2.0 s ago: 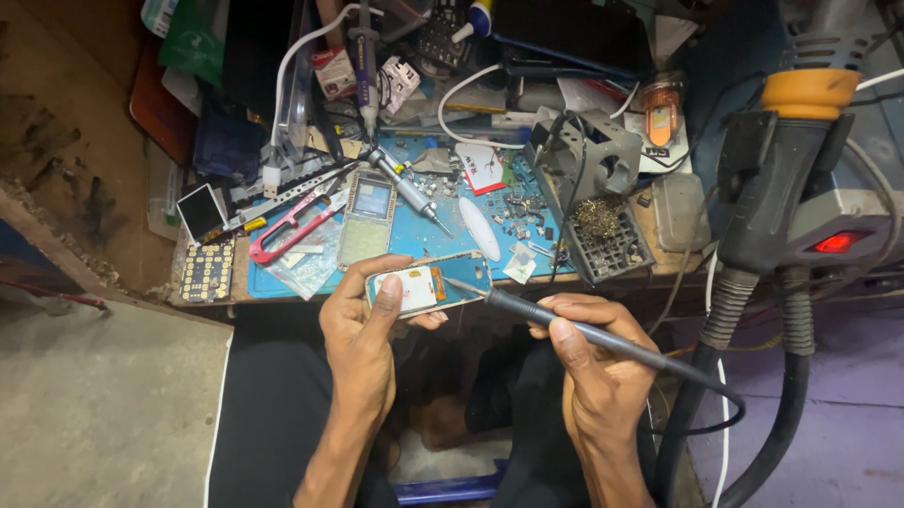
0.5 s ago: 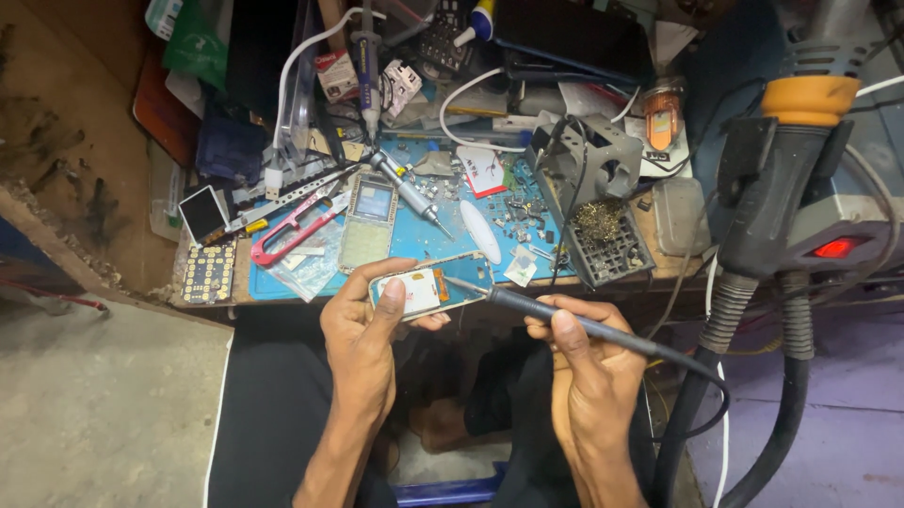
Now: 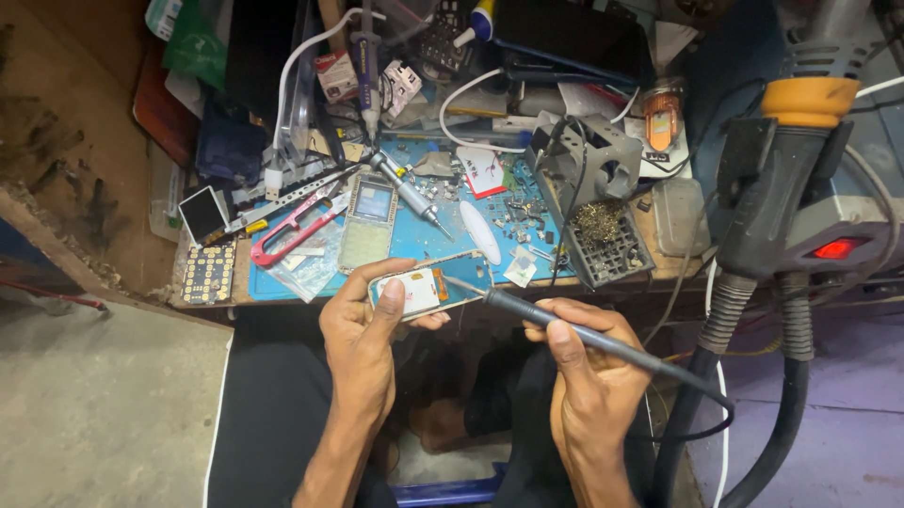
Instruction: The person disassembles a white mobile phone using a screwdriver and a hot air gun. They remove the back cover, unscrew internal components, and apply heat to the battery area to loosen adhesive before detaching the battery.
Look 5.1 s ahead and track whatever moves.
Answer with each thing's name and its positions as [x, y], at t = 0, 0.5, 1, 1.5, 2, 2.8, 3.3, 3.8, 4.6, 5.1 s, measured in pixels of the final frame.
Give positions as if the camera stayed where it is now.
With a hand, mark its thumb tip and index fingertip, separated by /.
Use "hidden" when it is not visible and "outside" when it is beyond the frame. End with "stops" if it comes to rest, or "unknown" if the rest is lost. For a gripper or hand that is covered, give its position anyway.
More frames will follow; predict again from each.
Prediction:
right hand: [554, 326]/[562, 307] [543, 337]/[553, 322] [540, 337]/[549, 322] [551, 333]/[558, 321] [554, 336]/[560, 324] stops

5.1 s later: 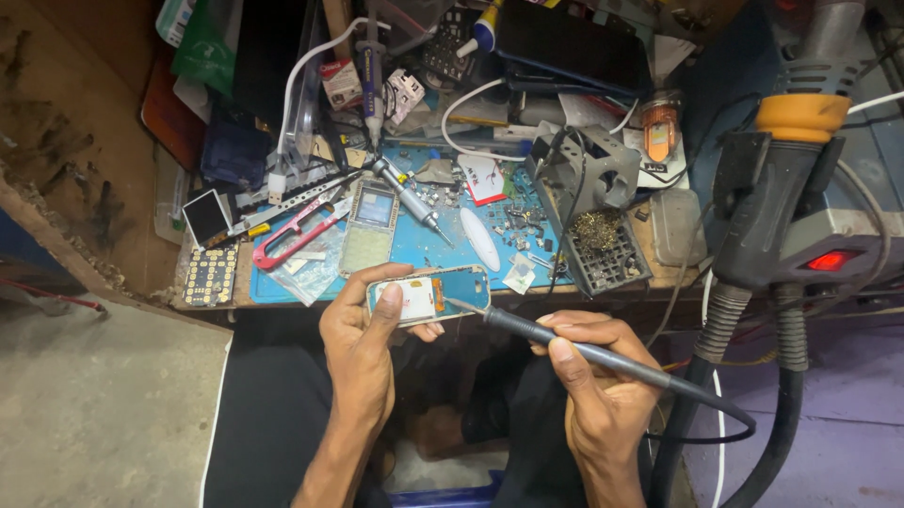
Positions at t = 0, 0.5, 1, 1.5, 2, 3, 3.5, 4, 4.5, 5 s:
right hand: [556, 344]/[562, 332] [556, 344]/[563, 334] [555, 349]/[560, 343] [557, 347]/[563, 338] [550, 347]/[561, 337] [551, 347]/[560, 338] [548, 351]/[559, 340] [547, 348]/[558, 338] [545, 353]/[556, 340] [539, 354]/[555, 343]

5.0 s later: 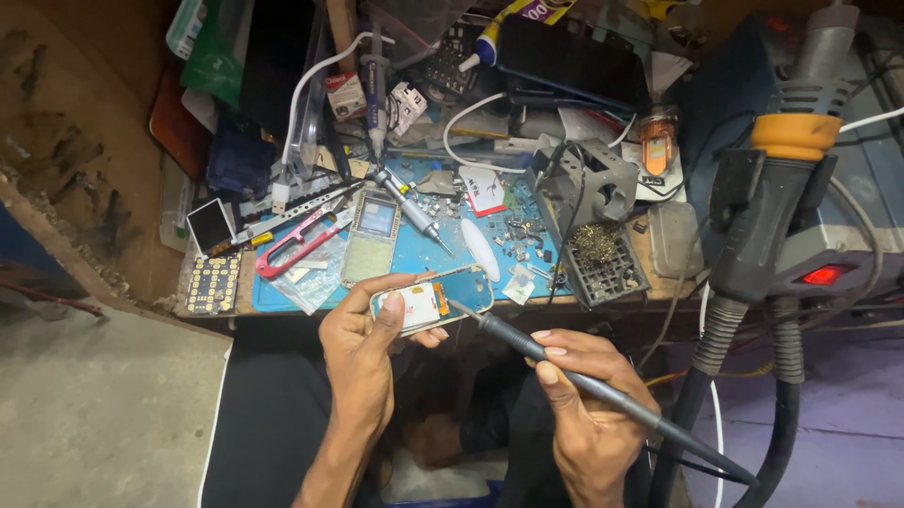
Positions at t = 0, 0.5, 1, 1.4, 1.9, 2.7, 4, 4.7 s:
dark grey soldering iron: [559, 365] [564, 359] [566, 360] [567, 361] [565, 358] [562, 362] [560, 341] [560, 350]
teal phone circuit board in white frame: [431, 301] [431, 301] [432, 303] [433, 304] [431, 303] [430, 303] [428, 282] [409, 275]
white-backed LCD with orange ribbon cable: [418, 305] [418, 305] [418, 308] [418, 307] [417, 304] [413, 300] [412, 272] [380, 250]
left hand: [397, 296]/[413, 283] [396, 294]/[415, 281] [398, 296]/[416, 284] [397, 296]/[418, 284] [395, 292]/[416, 280] [391, 291]/[415, 278] [387, 253]/[385, 259] [373, 230]/[352, 234]
right hand: [539, 365]/[554, 354] [549, 358]/[559, 345] [552, 357]/[560, 345] [552, 357]/[561, 345] [552, 357]/[561, 348] [549, 358]/[557, 348] [553, 346]/[562, 337] [546, 347]/[551, 335]

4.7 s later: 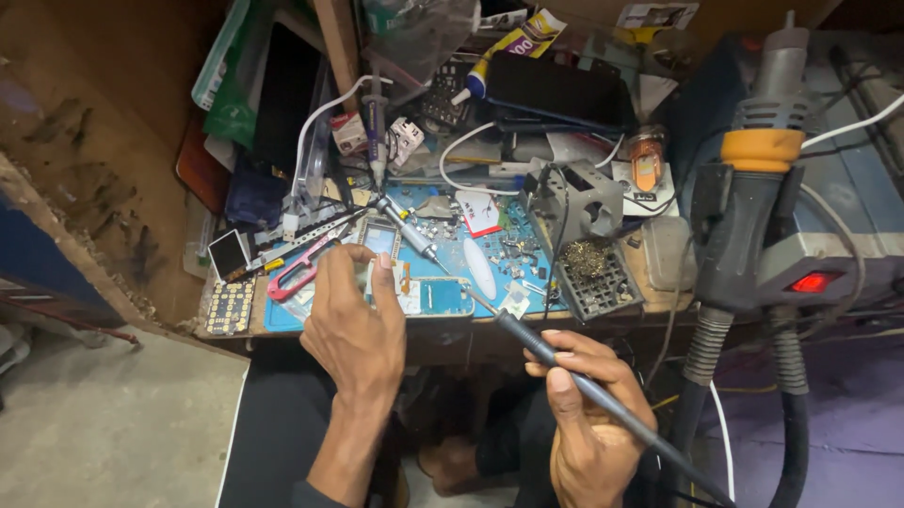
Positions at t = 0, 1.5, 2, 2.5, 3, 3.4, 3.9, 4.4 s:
dark grey soldering iron: [568, 371] [559, 372] [558, 372] [554, 376] [535, 391] [530, 390] [527, 386] [523, 387]
teal phone circuit board in white frame: [421, 298] [421, 298] [437, 319] [428, 315] stops
white-backed LCD with orange ribbon cable: [391, 277] [351, 252] stops
left hand: [385, 258]/[365, 263] [378, 327]/[350, 291] [414, 343]/[393, 318] [414, 330]/[403, 321] [416, 329]/[410, 303] [421, 331]/[414, 304] [423, 331]/[403, 307] [422, 332]/[405, 314]
right hand: [553, 368]/[559, 356] [539, 368]/[545, 354] [538, 367]/[541, 354] [527, 373]/[541, 359] [508, 383]/[521, 377] [499, 381]/[512, 375] [499, 378]/[512, 372] [494, 382]/[505, 374]

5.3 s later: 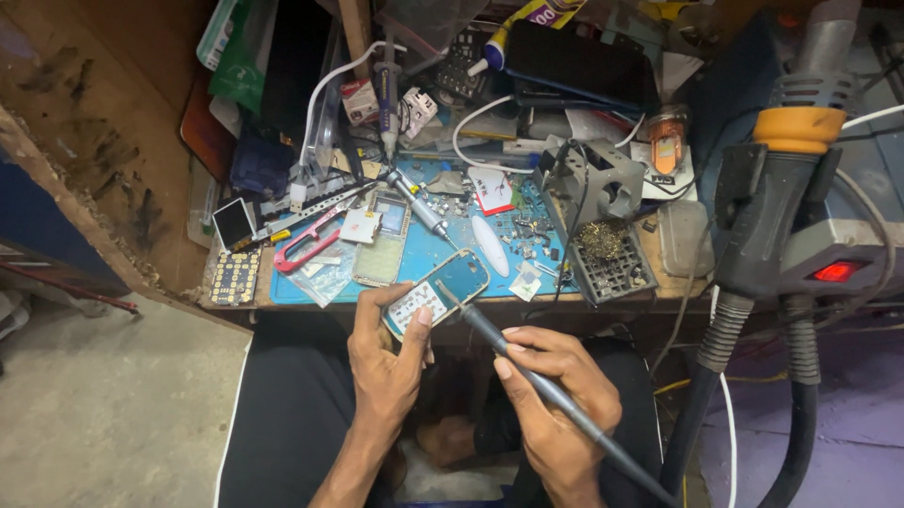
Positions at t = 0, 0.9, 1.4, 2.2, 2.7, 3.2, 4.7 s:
dark grey soldering iron: [530, 371] [536, 368] [537, 369] [544, 372] [547, 375] [550, 374] [552, 408]
teal phone circuit board in white frame: [435, 295] [434, 294] [435, 294] [434, 295] [435, 295] [435, 293] [436, 326]
left hand: [427, 311]/[412, 292] [425, 310]/[412, 293] [425, 311]/[412, 292] [425, 309]/[412, 291] [425, 310]/[412, 291] [425, 310]/[412, 290] [425, 344]/[410, 322]
right hand: [501, 362]/[512, 355] [507, 359]/[518, 352] [509, 361]/[520, 354] [514, 360]/[525, 356] [518, 362]/[530, 357] [521, 361]/[533, 358] [537, 391]/[549, 392]

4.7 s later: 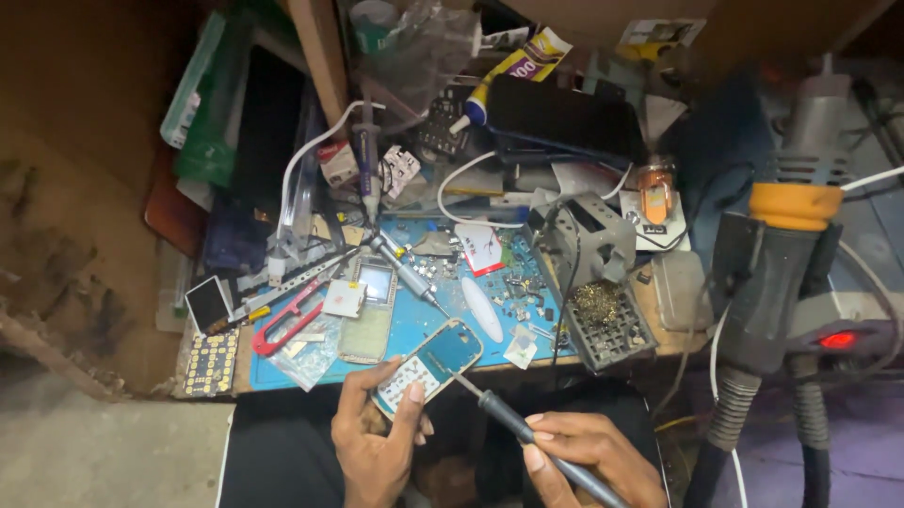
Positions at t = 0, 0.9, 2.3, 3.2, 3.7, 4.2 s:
dark grey soldering iron: [551, 456] [549, 447] [546, 438] [539, 436] stops
teal phone circuit board in white frame: [427, 368] [424, 352] [430, 341] stops
left hand: [417, 388]/[400, 365] [413, 373]/[397, 351] [419, 360]/[405, 340] stops
right hand: [534, 437]/[547, 438] [523, 437]/[535, 433] [517, 424]/[529, 417] [512, 422]/[523, 415] stops

